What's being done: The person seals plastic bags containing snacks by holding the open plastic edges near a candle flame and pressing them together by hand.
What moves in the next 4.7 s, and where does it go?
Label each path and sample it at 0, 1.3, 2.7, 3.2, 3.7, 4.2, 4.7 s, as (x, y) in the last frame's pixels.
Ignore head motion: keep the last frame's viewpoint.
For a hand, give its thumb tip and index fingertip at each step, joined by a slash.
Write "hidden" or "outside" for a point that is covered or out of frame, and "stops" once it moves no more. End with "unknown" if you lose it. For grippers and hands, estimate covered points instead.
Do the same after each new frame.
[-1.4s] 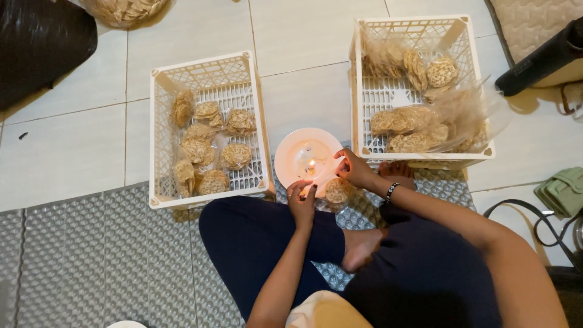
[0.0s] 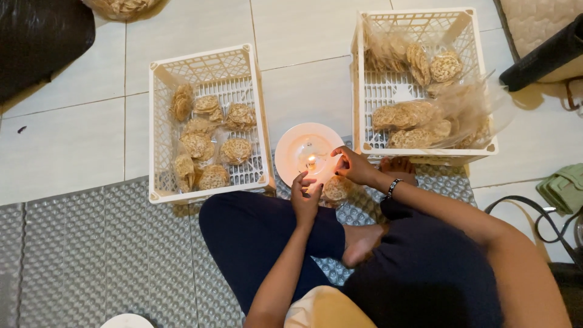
clear plastic bag of round crackers: (334, 186) (337, 193) (219, 146) stops
clear plastic bag of round crackers: (393, 117) (393, 117) (393, 117) (405, 125) (350, 203) (347, 217) (326, 199)
left hand: (322, 184)/(307, 173) (326, 188)/(327, 196) (251, 173)/(251, 174) (248, 175)/(248, 171) (324, 196)/(329, 174) (326, 208)/(313, 210) (313, 203)/(308, 188)
right hand: (338, 172)/(333, 156) (333, 184)/(328, 165) (416, 116)/(425, 110) (415, 100)/(412, 96) (385, 180)/(354, 179) (367, 207)/(355, 208) (342, 205)/(341, 197)

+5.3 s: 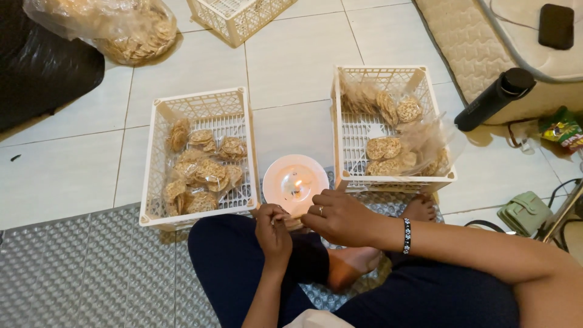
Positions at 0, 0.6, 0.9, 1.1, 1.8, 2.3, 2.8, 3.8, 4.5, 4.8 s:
clear plastic bag of round crackers: (293, 221) (310, 203) (319, 227) (310, 214) (302, 206) (287, 204) (294, 204) (301, 192) (325, 206) (323, 207)
left hand: (277, 215)/(284, 211) (297, 204)/(301, 184) (306, 209)/(309, 198) (303, 210)/(308, 185) (288, 201)/(291, 202) (266, 198)/(271, 200) (277, 194)/(278, 195) (274, 192)/(277, 196) (308, 211)/(302, 209) (305, 207)/(308, 202)
right hand: (307, 221)/(310, 220) (316, 207)/(314, 213) (320, 206)/(312, 213) (320, 206)/(314, 215) (318, 197)/(317, 200) (317, 204)/(313, 161) (315, 189)/(311, 184) (325, 178)/(320, 175) (328, 180)/(325, 181) (319, 182)/(316, 184)

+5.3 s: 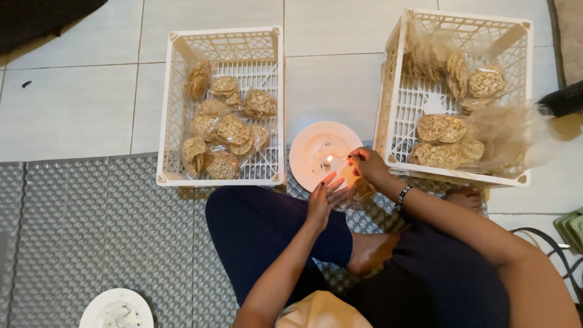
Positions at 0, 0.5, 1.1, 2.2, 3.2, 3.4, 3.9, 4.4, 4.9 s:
clear plastic bag of round crackers: (355, 186) (356, 188) (356, 189) (356, 194) stops
left hand: (323, 181)/(332, 173) (323, 182)/(330, 174) (321, 182)/(328, 175) (317, 195)/(326, 186) (333, 200)/(345, 189) (333, 200)/(345, 189) stops
right hand: (350, 158)/(348, 161) (348, 156)/(347, 156) (347, 155)/(345, 155) (340, 166)/(340, 169) (355, 178)/(354, 177) (359, 168)/(357, 172) (374, 148)/(366, 163) (377, 151)/(370, 156) (353, 178)/(355, 174)

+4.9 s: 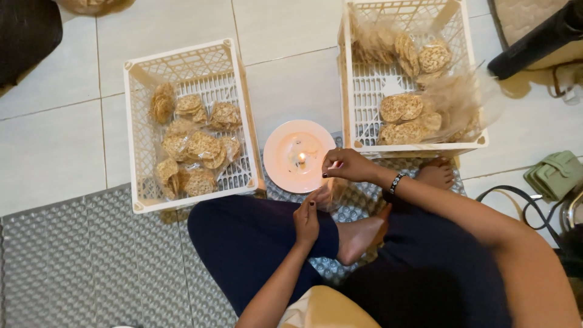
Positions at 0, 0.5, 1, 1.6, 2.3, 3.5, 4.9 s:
clear plastic bag of round crackers: (332, 190) (330, 184) (333, 190) (334, 189) (330, 194) (357, 200) (340, 190)
left hand: (312, 200)/(322, 189) (311, 197)/(323, 185) (314, 197)/(326, 184) (316, 198)/(327, 184) (314, 201)/(325, 188) (310, 194)/(319, 182) (306, 180)/(310, 175)
right hand: (323, 176)/(325, 173) (333, 141)/(332, 142) (331, 176)/(326, 164) (336, 167)/(338, 166) (330, 183)/(329, 165) (339, 167)/(336, 167) (320, 161)/(318, 162)

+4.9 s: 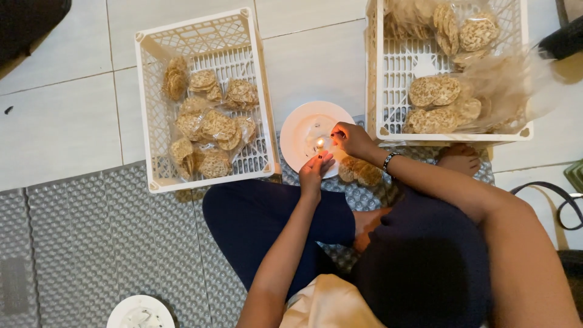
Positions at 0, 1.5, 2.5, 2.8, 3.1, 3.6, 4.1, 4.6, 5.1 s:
left hand: (320, 157)/(324, 151) (316, 162)/(321, 156) (316, 155)/(321, 150) (316, 155)/(321, 150) (316, 155)/(321, 149) (317, 155)/(321, 150) (318, 154)/(321, 151) (323, 153)/(322, 150) (326, 148)/(310, 151)
right hand: (335, 136)/(334, 137) (332, 139)/(333, 143) (336, 132)/(336, 136) (337, 131)/(337, 135) (339, 130)/(337, 134) (340, 128)/(339, 131) (344, 123)/(343, 126) (348, 119)/(348, 120) (353, 115)/(352, 117)

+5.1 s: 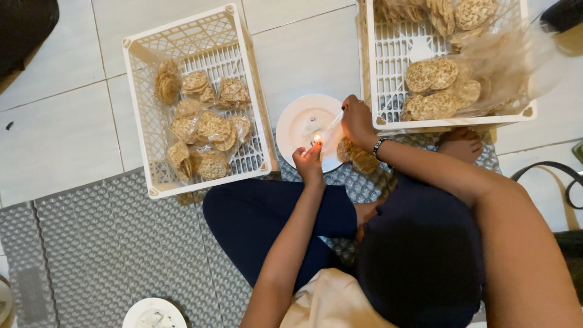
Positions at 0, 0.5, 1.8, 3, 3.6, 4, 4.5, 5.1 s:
clear plastic bag of round crackers: (353, 152) (353, 151) (347, 161) (332, 161) (332, 159) (334, 158) (333, 163) (333, 166)
left hand: (320, 144)/(304, 147) (321, 142)/(303, 148) (323, 171)/(312, 165) (310, 166)/(305, 161) (312, 168)/(310, 169) (309, 168)/(307, 166) (329, 159)/(328, 158) (314, 167)/(313, 168)
right hand: (345, 108)/(344, 110) (346, 104)/(344, 106) (347, 140)/(340, 136) (341, 141)/(338, 136) (340, 135)/(340, 138) (337, 138)/(340, 140) (335, 154)/(336, 153) (333, 151)/(333, 152)

